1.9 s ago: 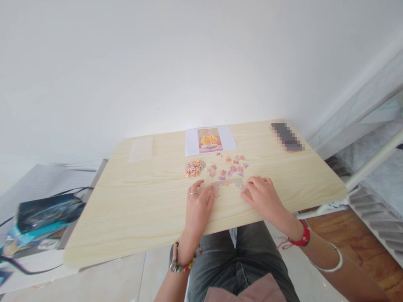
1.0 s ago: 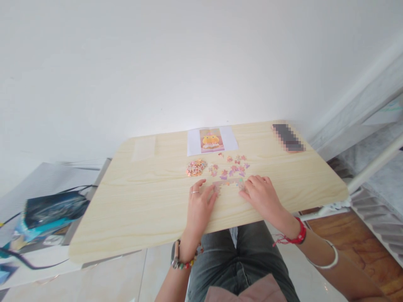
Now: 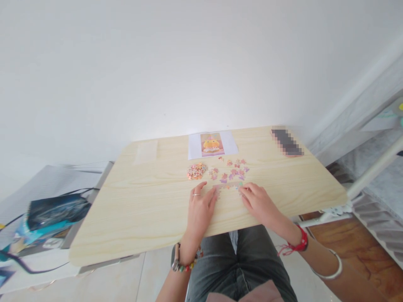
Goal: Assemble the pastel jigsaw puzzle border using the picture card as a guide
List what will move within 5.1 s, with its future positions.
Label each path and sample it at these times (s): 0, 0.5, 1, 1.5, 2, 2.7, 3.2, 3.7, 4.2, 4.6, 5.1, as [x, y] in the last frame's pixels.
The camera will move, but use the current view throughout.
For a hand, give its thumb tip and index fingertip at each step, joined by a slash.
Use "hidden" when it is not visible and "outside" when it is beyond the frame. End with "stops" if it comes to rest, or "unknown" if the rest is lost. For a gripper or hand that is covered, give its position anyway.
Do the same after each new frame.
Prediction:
pastel jigsaw piece: [246, 169] [246, 169] [246, 169] [246, 169] [246, 169] [240, 163] [251, 184] [251, 185] [251, 185] [226, 200] [218, 202]
left hand: [214, 196]/[216, 189] [214, 196]/[216, 188] [214, 196]/[216, 188] [214, 196]/[216, 189] [213, 194]/[215, 188] [212, 194]/[214, 187] [213, 195]/[214, 188] [213, 195]/[214, 188] [212, 195]/[214, 188] [208, 201]/[212, 193] [210, 207]/[217, 202]
right hand: [244, 197]/[238, 192] [242, 191]/[238, 187] [243, 191]/[238, 188] [242, 190]/[238, 188] [244, 188]/[238, 185] [240, 162]/[239, 162] [253, 187]/[252, 186] [253, 187]/[253, 187] [253, 186]/[253, 187] [228, 201]/[229, 201] [220, 201]/[221, 201]

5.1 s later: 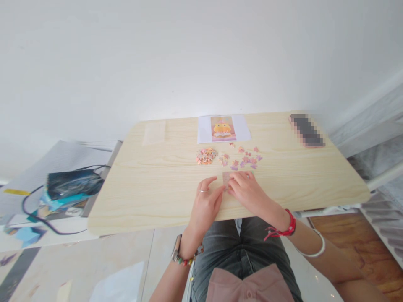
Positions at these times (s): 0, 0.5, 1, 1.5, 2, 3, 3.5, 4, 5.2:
pastel jigsaw piece: [226, 157] [226, 157] [226, 157] [224, 156] [222, 155] [242, 167] [256, 185] stops
left hand: [219, 193]/[226, 189] [220, 195]/[227, 191] [219, 193]/[224, 187] [217, 191]/[222, 186] [216, 192]/[222, 187] [219, 191]/[224, 186] [243, 196]/[250, 192] [247, 195]/[253, 189] [213, 183]/[215, 174]
right hand: [229, 188]/[230, 188] [229, 189]/[231, 193] [244, 163]/[242, 167] [227, 157]/[229, 159] [225, 157]/[223, 159] [243, 169]/[244, 169] [257, 187]/[258, 187] [256, 186]/[257, 189] [261, 168]/[256, 170]

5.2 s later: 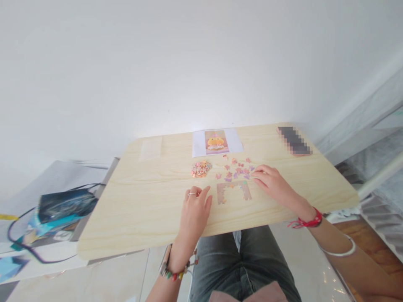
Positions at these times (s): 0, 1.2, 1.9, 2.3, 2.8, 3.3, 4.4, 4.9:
pastel jigsaw piece: [227, 168] [227, 168] [225, 167] [226, 177] [230, 196] [229, 202] [222, 205] [221, 205]
left hand: [208, 195]/[210, 187] [210, 195]/[213, 188] [211, 193]/[213, 187] [212, 194]/[215, 187] [212, 198]/[215, 190] [211, 200]/[214, 193] [218, 204]/[220, 202] [216, 205]/[219, 202]
right hand: [254, 178]/[249, 180] [229, 176]/[231, 175] [226, 168]/[228, 169] [227, 181]/[227, 179] [232, 196]/[231, 195] [231, 201]/[232, 201] [229, 205]/[229, 204] [225, 207]/[224, 208]

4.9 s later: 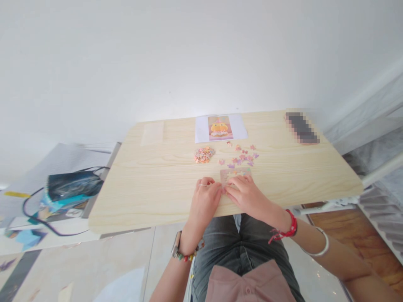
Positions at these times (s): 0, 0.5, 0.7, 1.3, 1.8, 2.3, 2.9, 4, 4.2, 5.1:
pastel jigsaw piece: [238, 148] [238, 148] [238, 148] [238, 148] [238, 148] [238, 148] [231, 144] [238, 186] [239, 186] [247, 186]
left hand: [219, 189]/[222, 187] [220, 189]/[224, 187] [221, 190]/[224, 188] [220, 184]/[222, 172] [220, 182]/[222, 171] [217, 179]/[220, 170] [212, 183]/[213, 171] [216, 185]/[217, 176] [216, 185]/[218, 176] [220, 186]/[221, 178]
right hand: [228, 191]/[226, 193] [228, 193]/[226, 193] [229, 192]/[226, 190] [251, 184]/[246, 175] [250, 181]/[245, 172] [248, 157]/[244, 153] [231, 146]/[231, 147] [239, 188]/[239, 189] [239, 187]/[241, 185] [248, 188]/[250, 188]

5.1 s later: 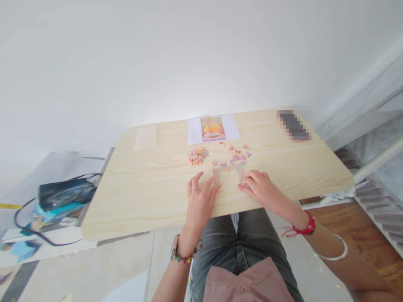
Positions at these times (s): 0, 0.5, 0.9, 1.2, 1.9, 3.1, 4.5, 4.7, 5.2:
pastel jigsaw piece: hidden hidden hidden hidden [231, 147] [231, 146] [251, 149] [249, 165] [244, 181]
left hand: [213, 187]/[214, 179] [214, 187]/[215, 179] [214, 187]/[215, 180] [213, 186]/[215, 178] [207, 184]/[209, 176] [209, 181]/[212, 171] [211, 184]/[214, 176] [217, 183]/[221, 175] [232, 189]/[235, 182]
right hand: [241, 187]/[243, 188] [247, 182]/[248, 184] [246, 183]/[248, 184] [249, 167]/[247, 167] [241, 149]/[238, 149] [231, 148]/[231, 147] [252, 151]/[252, 152] [251, 165]/[249, 166] [245, 183]/[247, 183]

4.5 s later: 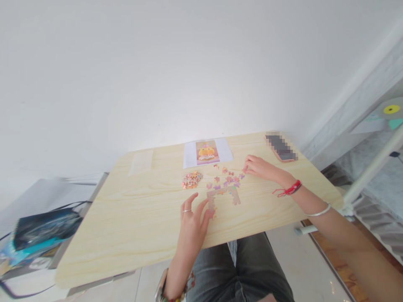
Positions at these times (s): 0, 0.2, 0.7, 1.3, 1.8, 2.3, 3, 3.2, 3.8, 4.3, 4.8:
pastel jigsaw piece: [244, 171] [242, 188] [239, 205] [239, 206] [238, 205] hidden hidden hidden hidden hidden hidden
pastel jigsaw piece: hidden hidden hidden hidden hidden hidden hidden hidden [225, 170] [229, 178] [239, 210]
left hand: [206, 210]/[209, 201] [212, 208]/[215, 199] [227, 214]/[230, 207] [237, 219]/[240, 205] [229, 217]/[230, 204] [211, 210]/[209, 195] [209, 206]/[209, 192] [207, 204]/[206, 189] [201, 204]/[203, 210] stops
right hand: [246, 173]/[246, 174] [245, 188]/[244, 188] [240, 207]/[242, 207] [240, 205]/[242, 206] [240, 207]/[241, 210] [239, 205]/[233, 195] [237, 204]/[232, 196] [240, 199]/[234, 189] [227, 173]/[227, 174] [231, 178]/[231, 177] [242, 212]/[240, 210]

